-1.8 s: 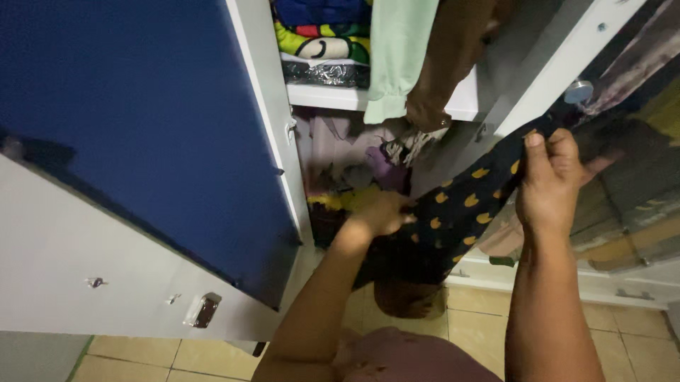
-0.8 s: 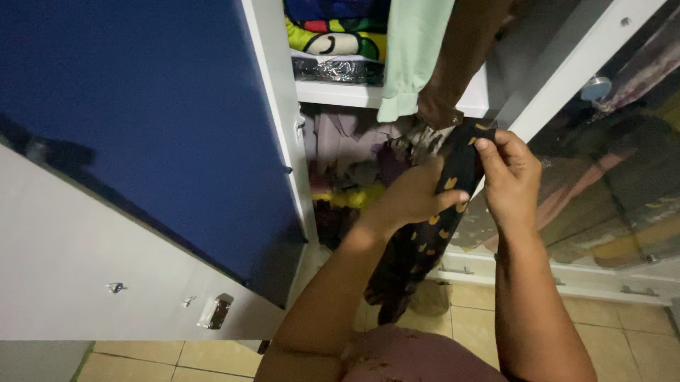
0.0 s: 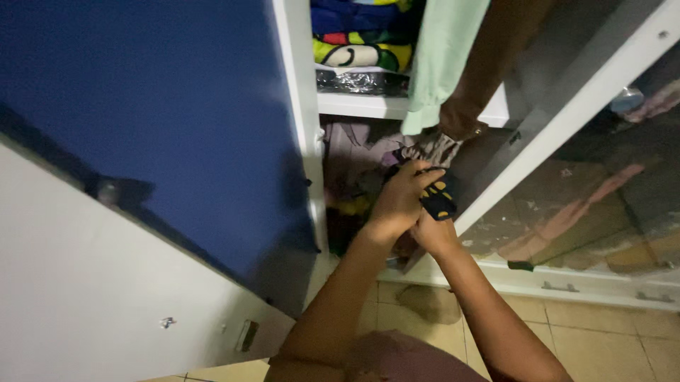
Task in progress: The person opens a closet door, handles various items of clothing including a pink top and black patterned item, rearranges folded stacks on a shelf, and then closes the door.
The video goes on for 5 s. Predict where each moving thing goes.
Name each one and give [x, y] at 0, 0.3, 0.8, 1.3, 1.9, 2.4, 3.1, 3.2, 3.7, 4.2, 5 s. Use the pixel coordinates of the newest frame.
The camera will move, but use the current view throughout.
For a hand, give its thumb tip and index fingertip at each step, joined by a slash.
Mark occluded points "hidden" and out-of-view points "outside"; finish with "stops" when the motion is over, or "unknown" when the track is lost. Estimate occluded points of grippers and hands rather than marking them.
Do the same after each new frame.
black garment with yellow pattern: [433, 194] [423, 182] [426, 160] hidden hidden hidden hidden hidden hidden hidden hidden
left hand: [426, 195]/[439, 172] [406, 185]/[425, 163] [423, 147]/[426, 136] [410, 129]/[405, 116] [405, 131]/[399, 112] [405, 147]/[401, 119] [402, 146]/[396, 121] [397, 141]/[391, 115] [411, 144]/[401, 109] [405, 143]/[398, 104] [395, 144]/[393, 105]
right hand: [407, 210]/[412, 195] [387, 191]/[390, 176] [387, 154]/[388, 142] [414, 109]/[417, 101] [418, 108]/[421, 103] [421, 115]/[423, 110] [420, 139]/[421, 135] [427, 141]/[428, 134] [441, 145]/[451, 124] [438, 150]/[456, 128] [440, 148]/[466, 126]

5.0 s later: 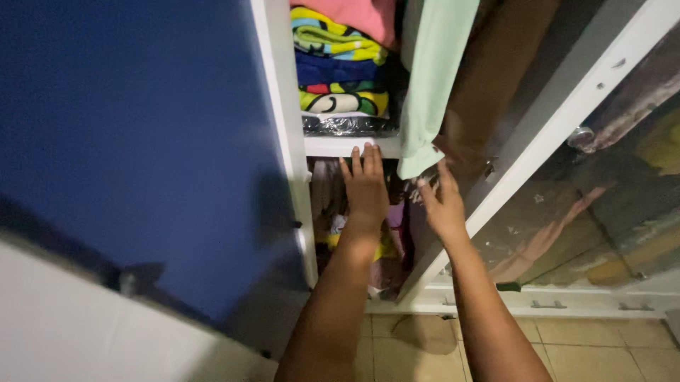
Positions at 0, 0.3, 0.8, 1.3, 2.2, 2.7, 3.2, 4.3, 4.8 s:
white mirrored closet door with blue backing: [165, 186] [165, 186] [165, 186] [165, 186] [141, 153] [343, 158] [386, 143] [364, 114] [372, 108]
left hand: [378, 182]/[372, 147] [384, 178]/[368, 142] [341, 179]/[306, 139] [338, 195]/[297, 150] [73, 366]/outside [457, 298]/[452, 269] [528, 223]/[509, 205] [486, 147]/[498, 148] [499, 152]/[500, 151]
right hand: [421, 184]/[442, 161] [423, 181]/[452, 150] [388, 191]/[388, 164] [392, 204]/[391, 176] [248, 321]/[226, 261] [443, 282]/[409, 219] [567, 181]/[560, 145] [502, 179]/[510, 147] [495, 177]/[508, 142]

